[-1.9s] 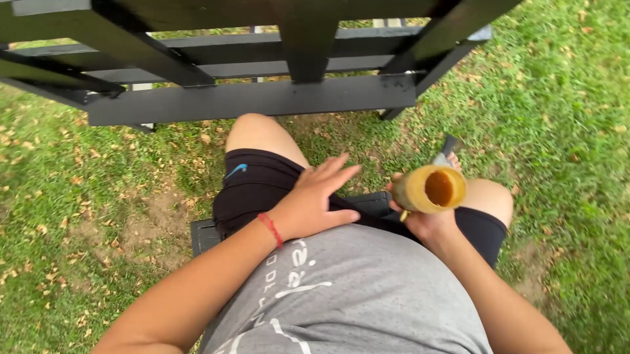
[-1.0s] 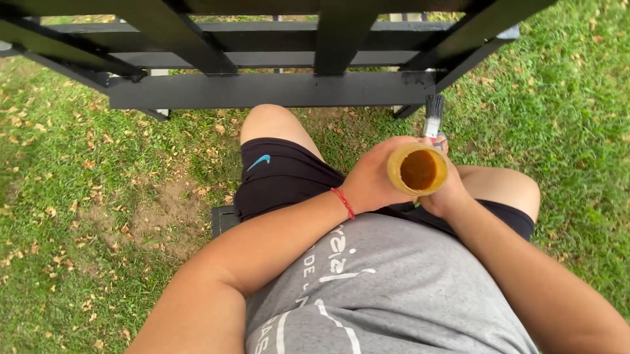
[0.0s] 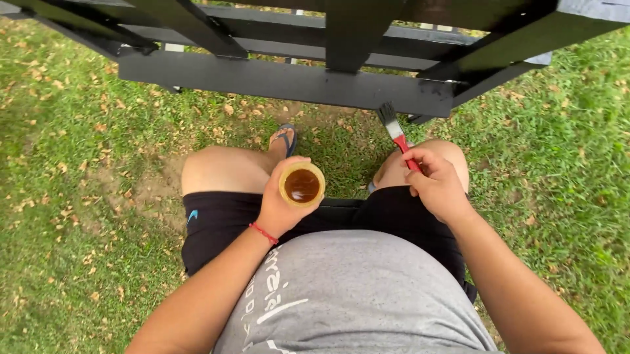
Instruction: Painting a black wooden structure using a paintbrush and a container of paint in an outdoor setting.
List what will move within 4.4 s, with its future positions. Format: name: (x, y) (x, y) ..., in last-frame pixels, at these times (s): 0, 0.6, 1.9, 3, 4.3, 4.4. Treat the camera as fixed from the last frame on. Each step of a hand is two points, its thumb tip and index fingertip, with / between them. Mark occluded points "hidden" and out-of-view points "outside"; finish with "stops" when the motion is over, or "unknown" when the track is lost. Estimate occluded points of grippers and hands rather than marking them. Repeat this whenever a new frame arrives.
yellowish jar of varnish: (301, 184) (308, 145) (287, 133) (285, 118) (275, 112) (273, 111)
red-handled paintbrush: (404, 147) (401, 192) (289, 144) (346, 109) (308, 97) (319, 91)
left hand: (321, 198)/(304, 160) (324, 149)/(304, 120) (292, 127)/(273, 105) (285, 119)/(268, 95) (275, 106)/(260, 86) (278, 107)/(259, 87)
right hand: (409, 174)/(405, 158) (399, 211)/(399, 182) (280, 152)/(300, 135) (370, 83)/(365, 99) (324, 90)/(321, 84) (337, 81)/(330, 79)

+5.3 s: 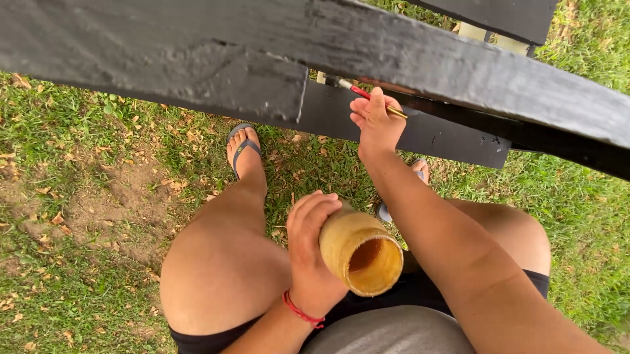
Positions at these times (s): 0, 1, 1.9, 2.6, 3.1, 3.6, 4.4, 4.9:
yellowish jar of varnish: (359, 251) (356, 248) (360, 238) (295, 215) (373, 220) (369, 233) (372, 237) (368, 262)
red-handled paintbrush: (361, 93) (386, 120) (435, 188) (422, 176) (412, 167) (370, 120) (361, 116) (323, 90)
left hand: (368, 238)/(338, 206) (365, 238)/(336, 205) (385, 231)/(360, 197) (330, 218)/(319, 202) (405, 217)/(380, 187) (402, 233)/(367, 192) (405, 242)/(369, 196) (373, 253)/(345, 217)
right hand: (378, 89)/(369, 99) (381, 111)/(382, 119) (419, 173)/(402, 172) (421, 174)/(415, 167) (397, 162)/(394, 147) (351, 106)/(347, 101) (360, 130)/(354, 115) (330, 105)/(323, 97)

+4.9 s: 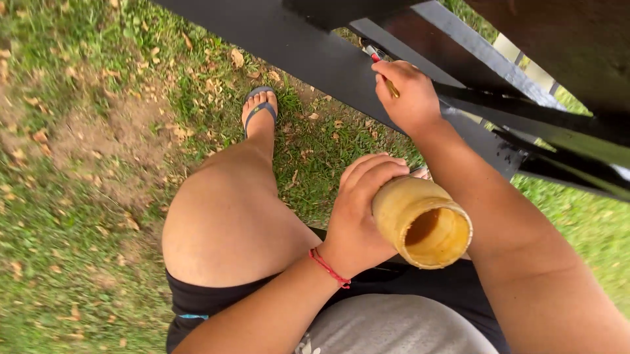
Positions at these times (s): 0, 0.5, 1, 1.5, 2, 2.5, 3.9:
red-handled paintbrush: (378, 62) (382, 61) (374, 66) (392, 82) (389, 70) (381, 67) (376, 73)
left hand: (425, 215)/(407, 173) (412, 206)/(393, 168) (410, 207)/(389, 168) (416, 211)/(394, 170) (414, 207)/(394, 166) (415, 208)/(394, 168) (411, 214)/(396, 171)
right hand: (381, 78)/(375, 69) (385, 79)/(380, 71) (377, 91)/(370, 87) (404, 101)/(398, 95) (396, 79)/(394, 75) (383, 75)/(375, 74) (379, 86)/(374, 90)

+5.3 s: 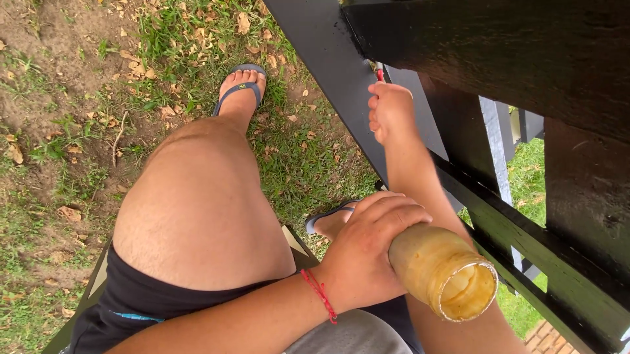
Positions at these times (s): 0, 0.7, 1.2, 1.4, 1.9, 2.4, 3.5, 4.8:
yellowish jar of varnish: (443, 271) (442, 271) (444, 269) (443, 268) (444, 268) (440, 268) (429, 269) (432, 269)
red-handled paintbrush: (380, 77) (381, 81) (381, 78) (385, 84) (387, 96) (388, 92) (396, 119) (387, 111)
right hand: (380, 87)/(370, 90) (379, 91)/(370, 92) (379, 88)/(368, 89) (380, 96)/(373, 95) (384, 106)/(377, 105) (379, 100)/(380, 112) (392, 129)/(386, 125) (377, 124)/(380, 114)

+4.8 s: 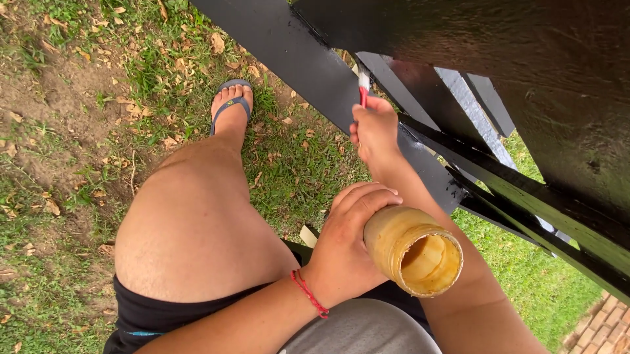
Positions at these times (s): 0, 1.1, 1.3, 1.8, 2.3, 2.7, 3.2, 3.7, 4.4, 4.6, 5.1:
yellowish jar of varnish: (412, 250) (414, 249) (415, 248) (417, 247) (415, 247) (418, 245) (427, 248) (425, 254) stops
red-handled paintbrush: (363, 95) (397, 128) (397, 139) (402, 131) (398, 128) (397, 123) (384, 101) (371, 94) (399, 127) (396, 131) (394, 124)
left hand: (417, 250)/(400, 204) (417, 247)/(406, 203) (419, 246)/(407, 202) (419, 247)/(410, 201) (419, 245)/(405, 198) (422, 248)/(406, 197) (416, 244)/(410, 204) (420, 251)/(410, 208) stops
right hand: (355, 110)/(359, 100) (390, 138)/(390, 133) (401, 152)/(388, 147) (403, 132)/(392, 128) (397, 133)/(389, 125) (393, 131)/(389, 123) (383, 105)/(374, 101) (374, 108)/(370, 100) (395, 141)/(391, 134) (393, 144)/(392, 138) (397, 137)/(388, 135)

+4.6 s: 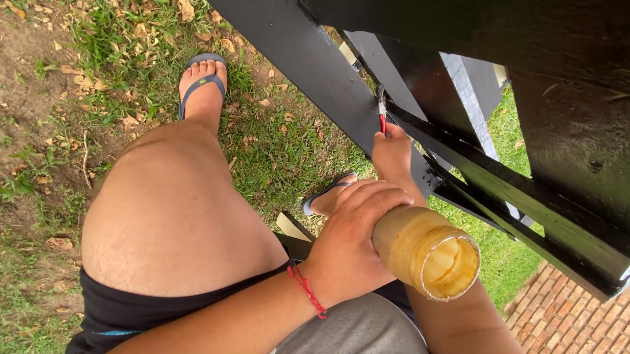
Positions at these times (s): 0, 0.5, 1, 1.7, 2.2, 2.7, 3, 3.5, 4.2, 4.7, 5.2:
red-handled paintbrush: (382, 120) (382, 113) (381, 114) (379, 105) (375, 105) (366, 87) (380, 107) (376, 108) (382, 101) (381, 107) (378, 116)
right hand: (379, 133)/(378, 126) (385, 126)/(375, 123) (380, 127)/(375, 132) (378, 116)/(375, 107) (369, 119)/(369, 110) (361, 99)/(362, 89) (373, 122)/(371, 114) (372, 120)/(372, 114) (377, 112)/(378, 103) (379, 121)/(379, 122) (375, 130)/(377, 136)

